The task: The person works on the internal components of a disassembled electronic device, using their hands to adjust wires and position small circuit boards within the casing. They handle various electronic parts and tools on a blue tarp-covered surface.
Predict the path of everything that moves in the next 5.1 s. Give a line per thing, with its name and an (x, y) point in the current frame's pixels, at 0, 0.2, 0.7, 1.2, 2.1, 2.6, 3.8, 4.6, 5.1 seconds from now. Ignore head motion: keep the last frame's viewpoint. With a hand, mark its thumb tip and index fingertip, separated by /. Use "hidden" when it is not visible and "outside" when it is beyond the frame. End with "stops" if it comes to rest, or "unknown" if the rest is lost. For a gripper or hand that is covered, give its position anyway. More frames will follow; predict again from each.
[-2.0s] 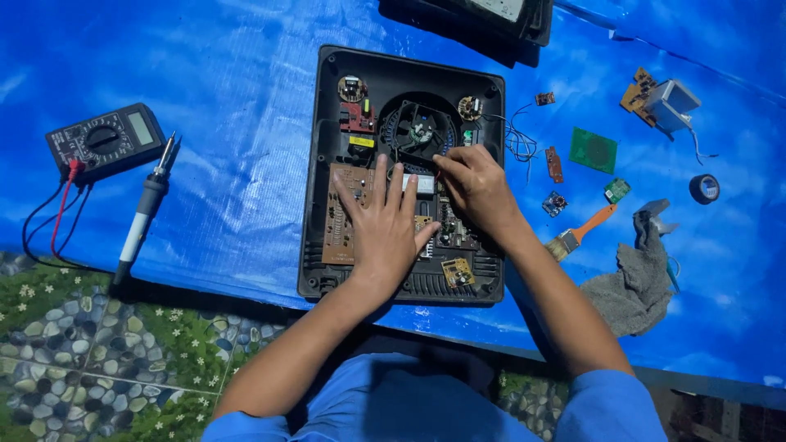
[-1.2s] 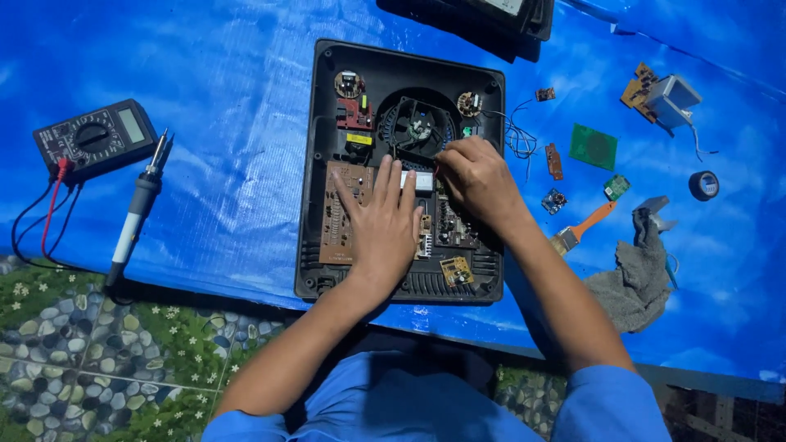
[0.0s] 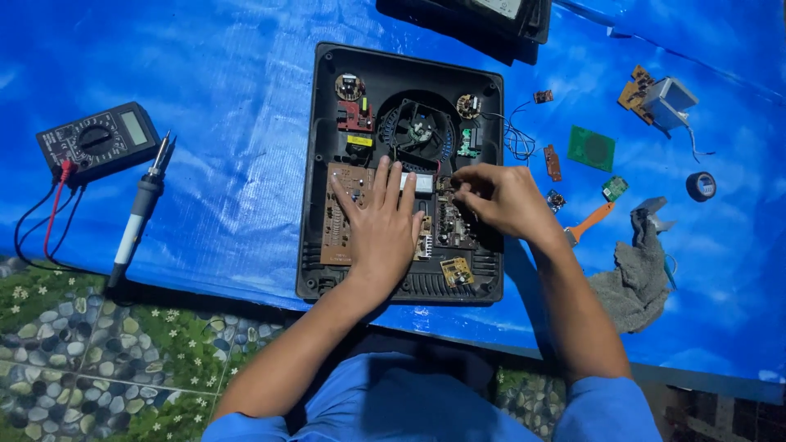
right hand: (465, 196)/(459, 177) (462, 195)/(453, 180) (465, 188)/(450, 177) (466, 194)/(453, 186) (452, 204)/(441, 185) (458, 211)/(458, 178) (459, 204)/(458, 184) (467, 193)/(463, 191) (466, 195)/(461, 194)

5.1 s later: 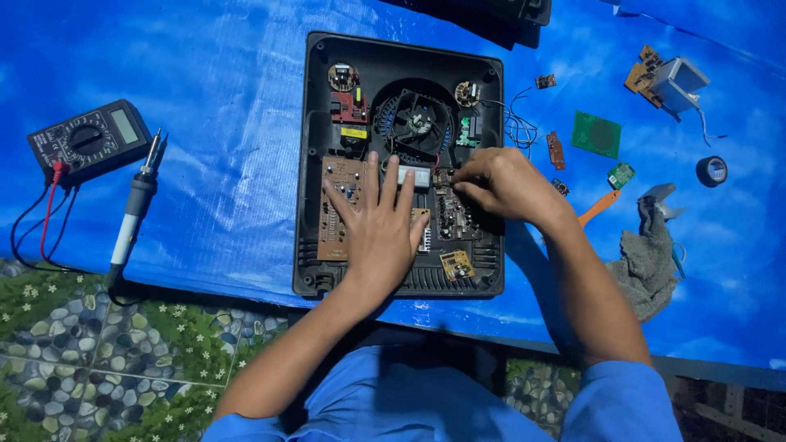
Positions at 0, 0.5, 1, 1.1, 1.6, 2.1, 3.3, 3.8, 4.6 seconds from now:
left hand: (424, 215)/(411, 175) (453, 239)/(438, 210) (446, 244)/(440, 212) (446, 243)/(440, 212) (449, 241)/(441, 212) (447, 240)/(436, 214) stops

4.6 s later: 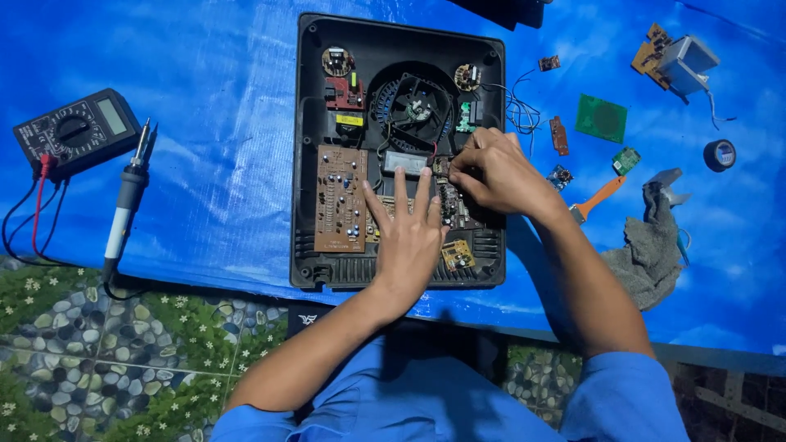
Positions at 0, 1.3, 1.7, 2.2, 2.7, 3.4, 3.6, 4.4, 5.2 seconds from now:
left hand: (444, 228)/(436, 202) (445, 228)/(437, 202) (445, 228)/(436, 204) (445, 228)/(437, 204) (447, 228)/(438, 204) (446, 228)/(438, 204) (447, 228)/(439, 204) (432, 225)/(438, 204) (424, 225)/(440, 205)

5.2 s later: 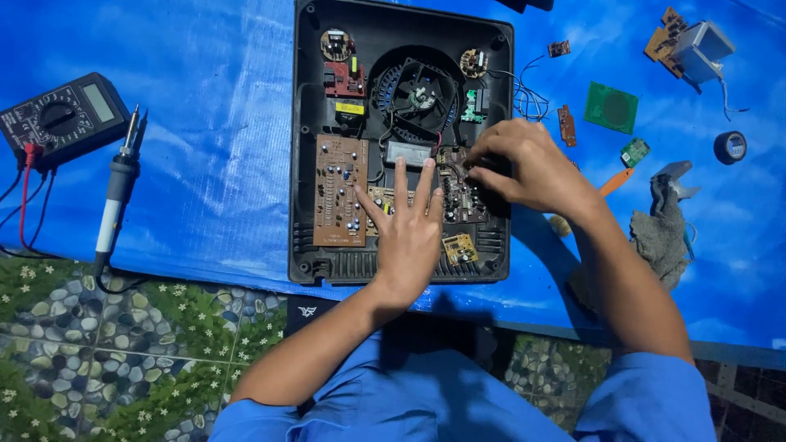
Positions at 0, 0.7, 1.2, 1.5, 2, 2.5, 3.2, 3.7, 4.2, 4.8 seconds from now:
right hand: (475, 173)/(473, 158) (468, 177)/(466, 172) (469, 183)/(464, 177) (467, 183)/(461, 177) (465, 184)/(460, 177) (466, 168)/(457, 162) (463, 171)/(464, 167) stops

